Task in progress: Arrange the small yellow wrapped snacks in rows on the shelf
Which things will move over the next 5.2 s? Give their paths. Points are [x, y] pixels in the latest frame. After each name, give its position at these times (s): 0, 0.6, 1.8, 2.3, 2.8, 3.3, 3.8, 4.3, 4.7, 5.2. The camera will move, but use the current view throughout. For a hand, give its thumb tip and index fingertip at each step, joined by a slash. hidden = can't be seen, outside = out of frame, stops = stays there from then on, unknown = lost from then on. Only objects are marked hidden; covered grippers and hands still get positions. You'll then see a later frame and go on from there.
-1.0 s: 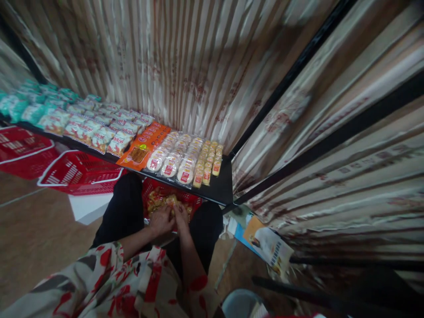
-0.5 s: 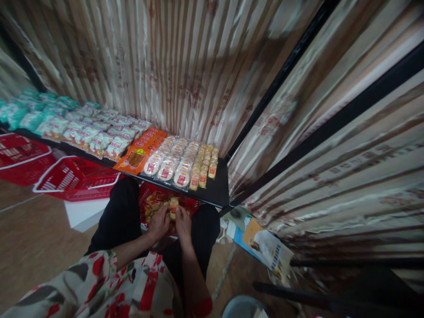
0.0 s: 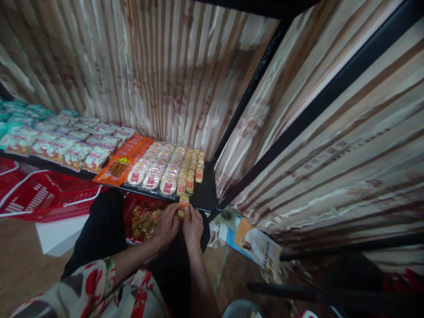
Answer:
small yellow wrapped snack: [183, 205] [200, 191] [204, 181] [201, 179] [200, 179] stops
left hand: [175, 217]/[182, 207] [195, 201]/[199, 195] [202, 190]/[203, 186] [203, 189]/[203, 184] [204, 190]/[202, 185] [205, 191]/[203, 185] [206, 192]/[206, 186] [205, 190]/[205, 183] [205, 191]/[205, 185] [201, 197]/[205, 193]
right hand: [187, 208]/[187, 204] [201, 198]/[205, 192] [204, 189]/[206, 183] [202, 189]/[203, 182] unknown

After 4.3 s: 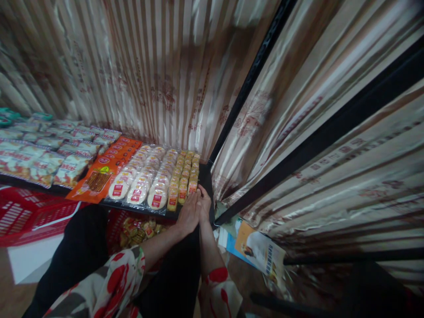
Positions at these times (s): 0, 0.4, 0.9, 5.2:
left hand: [199, 202]/[200, 192] [199, 202]/[200, 194] [195, 211]/[199, 204] unknown
right hand: [198, 190]/[197, 185] [198, 193]/[196, 186] [200, 201]/[198, 194] [137, 250]/[131, 244]

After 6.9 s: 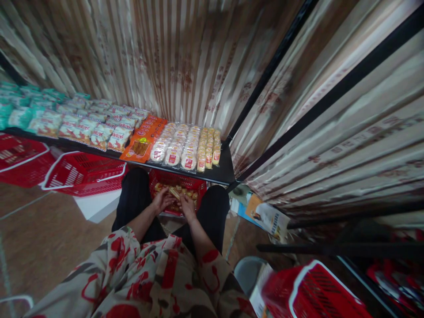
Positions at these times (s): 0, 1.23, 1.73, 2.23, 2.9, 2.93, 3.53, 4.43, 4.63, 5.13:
small yellow wrapped snack: [175, 193] [176, 195] [177, 194] [186, 192] [208, 178] [209, 177] [219, 167] [219, 161] stops

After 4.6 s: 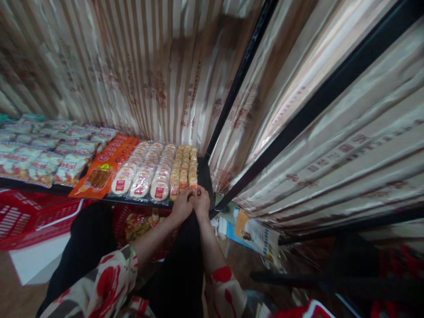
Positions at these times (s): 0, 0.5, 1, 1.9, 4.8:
left hand: [191, 198]/[196, 193] [188, 200]/[194, 192] [192, 200]/[196, 192] [190, 208]/[196, 196] unknown
right hand: [195, 190]/[195, 187] [194, 191]/[195, 187] [195, 193]/[194, 188] [200, 182]/[196, 178] [140, 242]/[139, 238]

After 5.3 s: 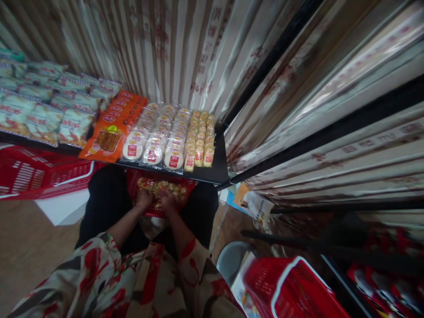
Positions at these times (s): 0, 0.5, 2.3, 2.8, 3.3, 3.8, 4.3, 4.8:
small yellow wrapped snack: hidden hidden [152, 199] [155, 201] [157, 193] [153, 189] stops
right hand: [160, 194]/[158, 192] [164, 187]/[161, 192] [161, 194]/[161, 191] [162, 190]/[160, 189] [164, 189]/[163, 188] [159, 193]/[161, 192] stops

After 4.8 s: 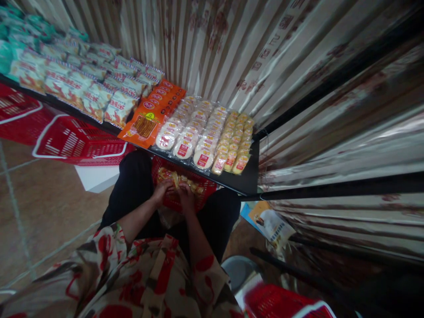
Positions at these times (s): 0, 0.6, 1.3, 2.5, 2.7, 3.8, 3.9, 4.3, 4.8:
small yellow wrapped snack: [176, 180] [177, 183] [188, 184] [233, 176] [236, 171] [233, 167] stops
left hand: [175, 183]/[173, 181] [175, 184]/[173, 182] [185, 190]/[184, 184] [226, 184]/[232, 175] [229, 181]/[235, 171] [222, 182]/[235, 175] [221, 183]/[235, 173] [217, 184]/[234, 174] [216, 186]/[231, 176]
right hand: [178, 187]/[179, 187] [178, 188]/[180, 188] [188, 193]/[190, 190] [234, 185]/[235, 182] [236, 178]/[237, 176] [232, 175]/[232, 173] [233, 175]/[233, 173] [233, 176]/[233, 173] [236, 179]/[235, 174]

